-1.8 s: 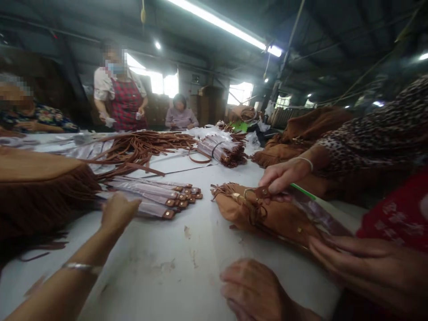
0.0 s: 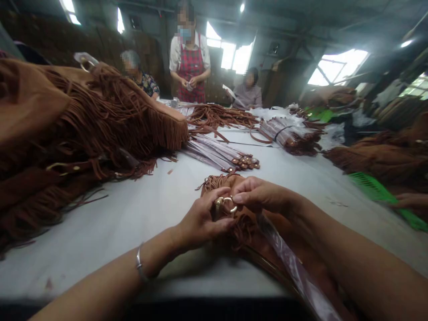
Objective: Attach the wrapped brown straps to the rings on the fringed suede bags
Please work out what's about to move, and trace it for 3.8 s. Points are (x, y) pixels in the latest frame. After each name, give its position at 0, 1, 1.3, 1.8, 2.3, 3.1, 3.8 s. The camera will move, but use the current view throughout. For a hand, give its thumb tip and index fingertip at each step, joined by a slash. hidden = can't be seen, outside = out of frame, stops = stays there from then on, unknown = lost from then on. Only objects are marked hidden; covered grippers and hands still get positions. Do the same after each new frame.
brown fringed suede bag: (274, 234) (277, 234) (269, 234) (265, 242) (268, 236) (269, 239) (270, 236)
plastic-wrapped brown strap: (289, 259) (285, 264) (288, 277) (290, 288) (283, 278) (281, 282) (285, 278)
left hand: (234, 221)/(229, 190) (231, 222)/(226, 216) (233, 230)/(227, 223) (226, 232)/(226, 219) (222, 222)/(222, 211) (227, 229)/(222, 221) (220, 231)/(222, 215)
right hand: (235, 200)/(243, 206) (233, 208)/(242, 217) (235, 224)/(247, 234) (239, 214)/(238, 235) (232, 205)/(235, 224) (231, 214)/(240, 226) (230, 207)/(238, 220)

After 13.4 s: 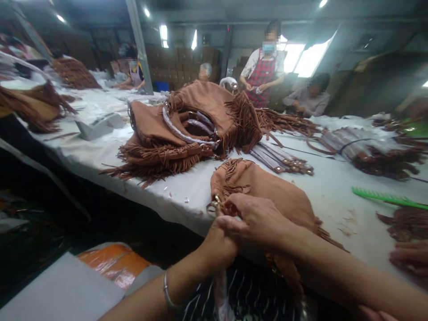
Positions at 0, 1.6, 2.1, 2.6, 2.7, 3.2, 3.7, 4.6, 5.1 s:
brown fringed suede bag: (274, 196) (288, 179) (286, 186) (285, 186) (283, 185) (281, 182) (283, 181) stops
plastic-wrapped brown strap: (221, 290) (356, 222) outside (375, 298) (364, 291) (354, 267) (374, 258) (407, 242) (398, 252)
left hand: (246, 232)/(249, 213) (290, 192)/(290, 194) (303, 233)/(291, 214) (300, 230)/(295, 217) (299, 228)/(296, 216) (301, 225)/(301, 213) (309, 239)/(303, 229) (307, 237)/(313, 228) (311, 241)/(317, 229)
right hand: (222, 214)/(228, 210) (328, 190)/(316, 192) (332, 215)/(329, 224) (305, 214)/(315, 230) (306, 212)/(316, 226) (305, 208)/(312, 218) unknown

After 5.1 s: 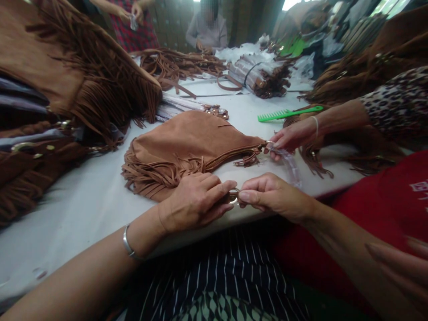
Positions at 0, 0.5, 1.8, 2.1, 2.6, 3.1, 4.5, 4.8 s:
brown fringed suede bag: (184, 149) (186, 148) (192, 152) (192, 151) (190, 148) (188, 148) (184, 152) (184, 150)
plastic-wrapped brown strap: (294, 177) (294, 169) (293, 182) (293, 168) (289, 158) hidden (298, 192) (292, 192)
left hand: (229, 206)/(233, 187) (234, 203)/(228, 188) (235, 207)/(226, 195) (235, 209)/(233, 192) (227, 192)/(222, 186) (223, 180)/(220, 171) (227, 207)/(221, 197) (229, 214)/(224, 203)
right hand: (236, 195)/(242, 208) (238, 191)/(246, 202) (239, 198)/(245, 210) (240, 195)/(249, 205) (235, 183)/(251, 192) unknown

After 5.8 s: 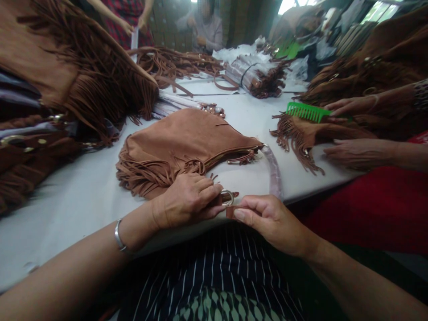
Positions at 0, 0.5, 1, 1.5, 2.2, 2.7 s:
left hand: (223, 207)/(217, 198) (225, 210)/(217, 201) (227, 220)/(216, 209) (224, 206)/(216, 199) (221, 213)/(212, 208) (226, 216)/(213, 206)
right hand: (235, 211)/(235, 223) (239, 204)/(247, 219) (238, 211)/(254, 226) (235, 201)/(247, 215) (229, 204)/(244, 213) (231, 205)/(247, 217)

